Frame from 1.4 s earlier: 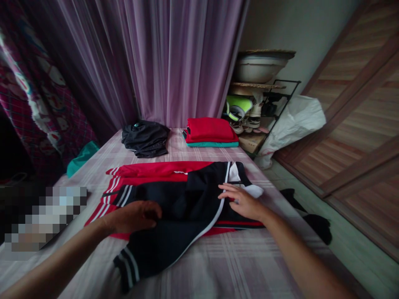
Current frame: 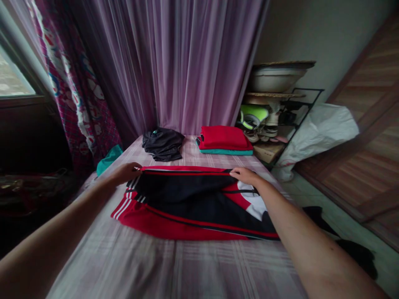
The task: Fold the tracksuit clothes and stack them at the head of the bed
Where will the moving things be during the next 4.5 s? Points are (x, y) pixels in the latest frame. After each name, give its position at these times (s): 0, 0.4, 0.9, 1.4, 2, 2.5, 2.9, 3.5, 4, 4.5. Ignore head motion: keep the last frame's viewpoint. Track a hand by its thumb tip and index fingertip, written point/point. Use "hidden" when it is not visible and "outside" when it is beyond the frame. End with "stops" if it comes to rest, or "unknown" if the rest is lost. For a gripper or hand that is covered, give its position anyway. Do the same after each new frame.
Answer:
left hand: (142, 172)/(141, 170) (147, 171)/(146, 167) (183, 203)/(186, 197) (183, 188)/(186, 190) (175, 183)/(172, 172) (174, 185)/(170, 174) (149, 177)/(152, 178) (136, 175)/(140, 175) (133, 177)/(138, 180) (141, 185)/(144, 180)
right hand: (230, 174)/(229, 176) (233, 174)/(231, 173) (209, 197)/(200, 192) (208, 190)/(203, 188) (195, 181)/(193, 172) (211, 183)/(212, 175) (203, 200)/(199, 188) (208, 197)/(205, 198) (201, 206)/(195, 204) (209, 205)/(205, 205)

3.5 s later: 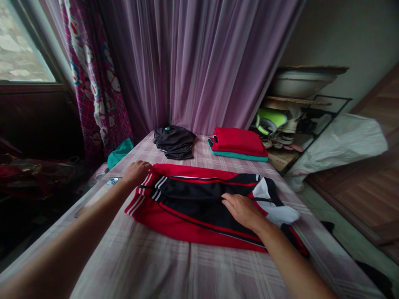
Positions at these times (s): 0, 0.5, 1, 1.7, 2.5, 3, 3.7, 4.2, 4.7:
red and navy track jacket: (204, 204) (203, 203) (204, 206) (205, 206) (204, 206) (207, 207) (209, 210) (212, 208) (211, 206)
left hand: (149, 171)/(152, 171) (147, 173)/(150, 176) (153, 181)/(156, 176) (156, 178)/(163, 178) unknown
right hand: (222, 201)/(218, 202) (215, 210)/(208, 207) (224, 210)/(219, 209) (244, 197)/(231, 191) (250, 201)/(234, 197) (225, 193)/(216, 189) (203, 196)/(200, 175) (269, 190)/(265, 188) unknown

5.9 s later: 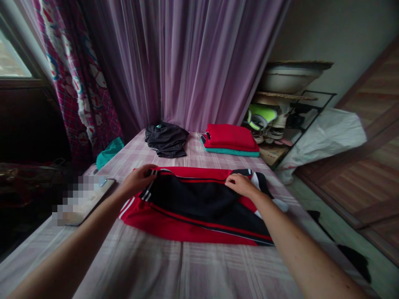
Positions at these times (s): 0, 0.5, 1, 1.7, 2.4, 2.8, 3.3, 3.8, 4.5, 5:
red and navy track jacket: (199, 203) (199, 204) (199, 205) (201, 206) (204, 206) (191, 212) (192, 211) (218, 203) (224, 200) (223, 206)
left hand: (155, 175)/(155, 167) (151, 170)/(148, 162) (146, 173)/(133, 168) (146, 179)/(133, 185) (134, 198)/(122, 211) (130, 207)/(119, 215) (129, 212)/(120, 217) (196, 202)/(193, 198) (240, 219)/(231, 211) (193, 164)/(186, 160)
right hand: (226, 183)/(225, 183) (229, 181)/(225, 177) (198, 187)/(198, 174) (188, 200)/(189, 187) (177, 179)/(174, 175) (145, 178)/(139, 168) (148, 175)/(145, 172) (200, 164)/(195, 163) (220, 175)/(217, 172) (246, 177)/(256, 176)

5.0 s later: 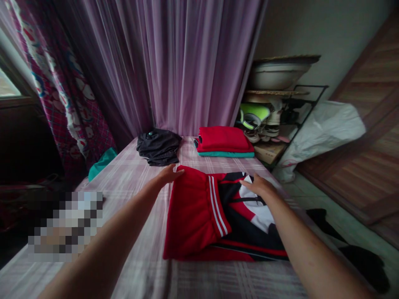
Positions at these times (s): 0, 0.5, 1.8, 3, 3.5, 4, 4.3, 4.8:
red and navy track jacket: (218, 214) (187, 201) (180, 211) (182, 214) (179, 210) (181, 197) (181, 199) (180, 204)
left hand: (183, 172)/(178, 168) (149, 209)/(146, 201) (149, 212)/(148, 218) (144, 266)/(153, 224) (129, 233)/(130, 230) unknown
right hand: (241, 181)/(252, 179) (182, 148)/(179, 137) (215, 211)/(215, 216) (222, 257)/(211, 220) (229, 228)/(222, 220) (214, 173)/(216, 167) (211, 186)/(212, 177) (179, 192)/(180, 182)

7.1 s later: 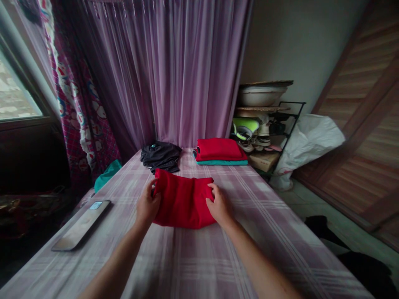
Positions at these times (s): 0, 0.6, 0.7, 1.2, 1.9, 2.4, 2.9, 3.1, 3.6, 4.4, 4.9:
red and navy track jacket: (183, 200) (216, 135) (216, 144) (219, 144) stops
navy and teal tracksuit garment: (161, 156) (161, 156) (161, 156) (162, 155) (162, 164) (165, 186) (180, 189) (178, 189) (195, 180) (190, 179) (193, 172)
left hand: (159, 193)/(157, 180) (197, 134)/(191, 127) (200, 142)/(194, 137) (169, 169)/(166, 164) (171, 184)/(170, 190) (186, 208)/(187, 218) (153, 212)/(156, 203) (154, 214)/(157, 202) (152, 213)/(150, 199) (145, 188)/(143, 182) unknown
right hand: (209, 198)/(207, 184) (234, 131)/(238, 123) (227, 140)/(231, 134) (220, 162)/(220, 155) (220, 193)/(216, 190) (210, 220)/(199, 213) (239, 211)/(237, 197) (215, 216)/(219, 200) (250, 194)/(248, 193) (220, 202)/(216, 198) (224, 204)/(220, 197)

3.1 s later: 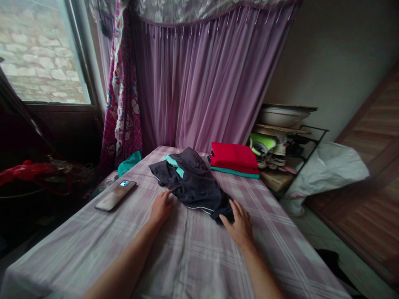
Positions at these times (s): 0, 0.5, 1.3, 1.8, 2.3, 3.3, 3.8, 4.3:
navy and teal tracksuit garment: (194, 184) (208, 180) (205, 177) (209, 172) (208, 177) (211, 190) (207, 192) (203, 186)
left hand: (170, 200)/(173, 192) (169, 199)/(168, 187) (166, 178)/(163, 173) unknown
right hand: (223, 213)/(229, 201) (259, 202)/(256, 202) (229, 203)/(226, 199) (232, 206)/(229, 200) (240, 199)/(236, 193) (240, 194)/(236, 189) (205, 174)/(207, 172) (214, 164)/(213, 168)

